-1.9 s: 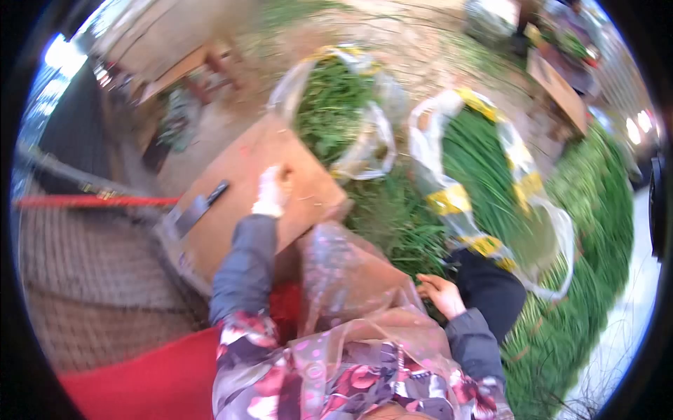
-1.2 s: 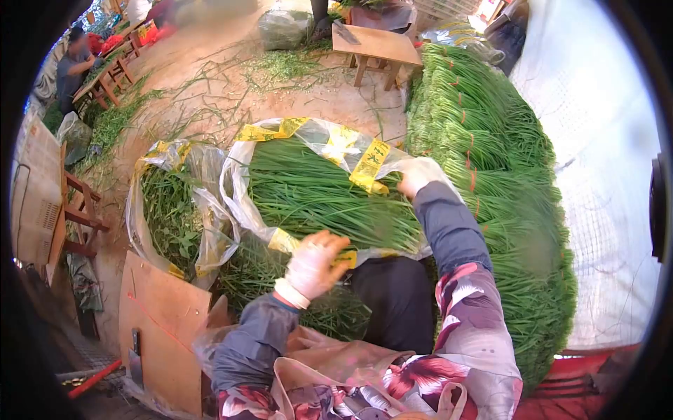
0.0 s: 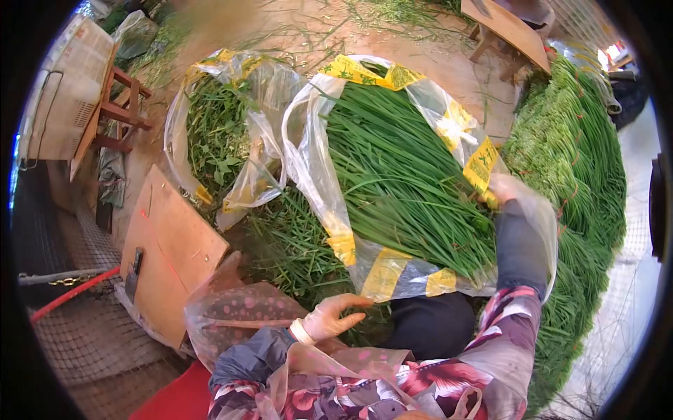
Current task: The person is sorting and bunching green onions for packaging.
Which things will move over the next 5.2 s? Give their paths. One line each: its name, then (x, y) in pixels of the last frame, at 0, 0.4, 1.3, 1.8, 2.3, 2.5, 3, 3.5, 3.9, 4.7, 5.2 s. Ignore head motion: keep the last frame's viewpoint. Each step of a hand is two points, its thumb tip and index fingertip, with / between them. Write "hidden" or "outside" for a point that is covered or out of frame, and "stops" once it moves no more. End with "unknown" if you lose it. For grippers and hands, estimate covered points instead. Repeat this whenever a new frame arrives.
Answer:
bunch of green onions: hidden hidden (365, 278) (315, 309) (204, 266) (248, 291) (222, 372) (250, 356) (237, 368) (234, 340) (229, 334)
left hand: (363, 319)/(370, 303) (363, 314)/(372, 299) (341, 322)/(375, 293) (293, 336)/(318, 305) (266, 336)/(260, 309) (278, 326)/(273, 299) (215, 366)/(242, 350) (242, 372)/(277, 360) outside/(248, 382) (238, 407)/(231, 385) (228, 387)/(220, 370)
right hand: (482, 200)/(477, 185) (479, 207)/(478, 181) (343, 381)/(394, 331) (375, 313)/(347, 278) (262, 327)/(261, 258) (261, 351)/(257, 280) (236, 401)/(208, 397) (302, 408)/(291, 392) (245, 360)/(228, 340) (364, 215)/(346, 206) (255, 308)/(253, 290)

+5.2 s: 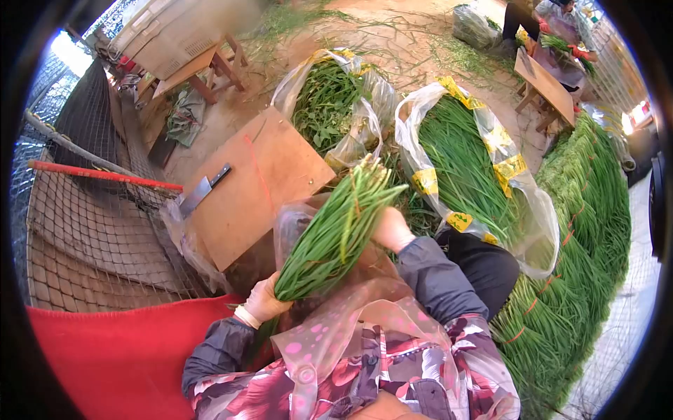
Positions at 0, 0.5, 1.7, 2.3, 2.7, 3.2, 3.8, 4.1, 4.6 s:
bunch of green onions: (329, 236) (333, 234) (315, 274) (306, 273) (314, 271) (321, 268) (330, 262) (335, 257) (308, 222)
left hand: (295, 299)/(296, 278) (298, 294)/(293, 276) (263, 287)/(271, 270) (264, 288)/(275, 267) (261, 292)/(268, 263) (267, 288)/(272, 263) (271, 283)/(277, 259) (276, 292)/(275, 265) (278, 298)/(282, 272)
right hand: (358, 222)/(357, 210) (399, 196)/(401, 185) (378, 247)/(384, 237) (346, 250)/(349, 231) (395, 180)/(397, 184) (364, 226)/(364, 219) (350, 220)/(347, 221) (395, 214)/(387, 216) (403, 197)/(407, 179)

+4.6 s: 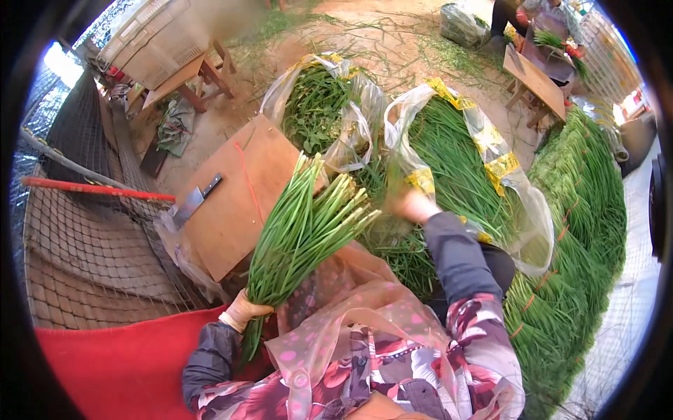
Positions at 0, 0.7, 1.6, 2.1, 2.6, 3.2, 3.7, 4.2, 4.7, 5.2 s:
bunch of green onions: (300, 236) (303, 237) (314, 241) (318, 254) (297, 237) (299, 241) (302, 240) stops
left hand: (274, 312)/(277, 286) (284, 313)/(283, 284) (284, 307)/(271, 281) (286, 308)/(271, 280) (281, 314)/(280, 286) (286, 312)/(285, 286) (287, 314)/(289, 289) (289, 311)/(291, 294) stops
right hand: (393, 206)/(397, 188) (337, 222)/(341, 181) (401, 173)/(405, 161) (336, 212)/(339, 207) (381, 187)/(386, 185) (331, 213)/(325, 204) (358, 231)/(371, 218) (461, 213)/(451, 235) (340, 235)/(338, 234) (356, 192)/(359, 193)

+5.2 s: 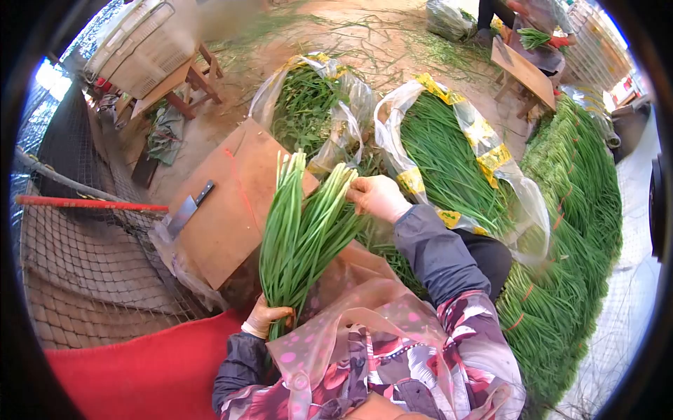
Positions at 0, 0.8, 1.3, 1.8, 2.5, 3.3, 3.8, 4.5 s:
bunch of green onions: (302, 236) (303, 241) (314, 236) (325, 246) (317, 243) (322, 183) (377, 204) (348, 193)
left hand: (291, 310)/(293, 297) (290, 314)/(288, 290) (293, 314)/(284, 284) (291, 311)/(284, 282) (292, 316)/(284, 285) (305, 280)/(280, 247) (321, 292)/(305, 240) (348, 279)/(347, 260)
right hand: (352, 191)/(355, 191) (332, 199)/(334, 196) (323, 166)/(330, 150) (350, 202)/(348, 191) (410, 30)/(415, 32) (361, 261)/(309, 246) (370, 211)/(342, 199) (406, 193)/(360, 172)

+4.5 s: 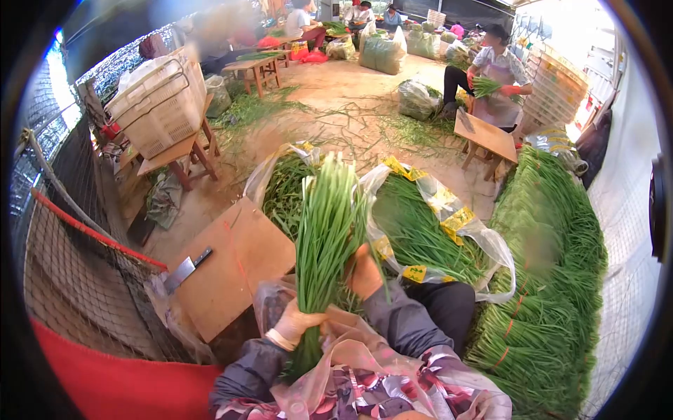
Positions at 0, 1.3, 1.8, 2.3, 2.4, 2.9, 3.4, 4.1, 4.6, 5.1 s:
bunch of green onions: (324, 250) (306, 294) (307, 300) (304, 308) (305, 307) (305, 304) (307, 305) (303, 307) (305, 300) (308, 303)
left hand: (326, 316)/(325, 302) (269, 348)/(258, 331) (269, 347)/(257, 332) (267, 346)/(257, 330) (268, 345)/(258, 329) (267, 347)/(256, 330) (269, 348)/(258, 331) stops
right hand: (363, 243)/(332, 233) (327, 274)/(333, 259) (355, 236)/(353, 233) (325, 285)/(316, 276) (326, 285)/(320, 277) (327, 285)/(327, 274) (340, 270)/(347, 266) (294, 304)/(294, 301) (355, 248)/(355, 238) (325, 247)/(324, 251)

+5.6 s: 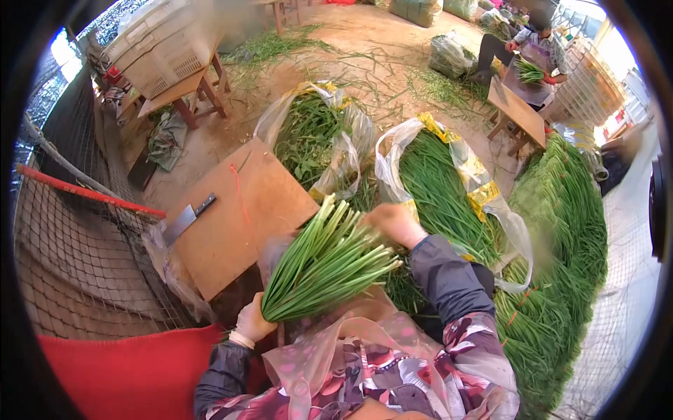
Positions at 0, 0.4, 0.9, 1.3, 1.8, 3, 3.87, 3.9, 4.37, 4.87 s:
right hand: (383, 206)/(379, 208) (366, 221)/(359, 197) (405, 176)/(408, 175) (355, 230)/(362, 214) (362, 230)/(365, 229) (343, 226)/(333, 217) (351, 219)/(360, 207) (347, 223)/(357, 207) (336, 227)/(341, 224) (376, 210)/(376, 211)

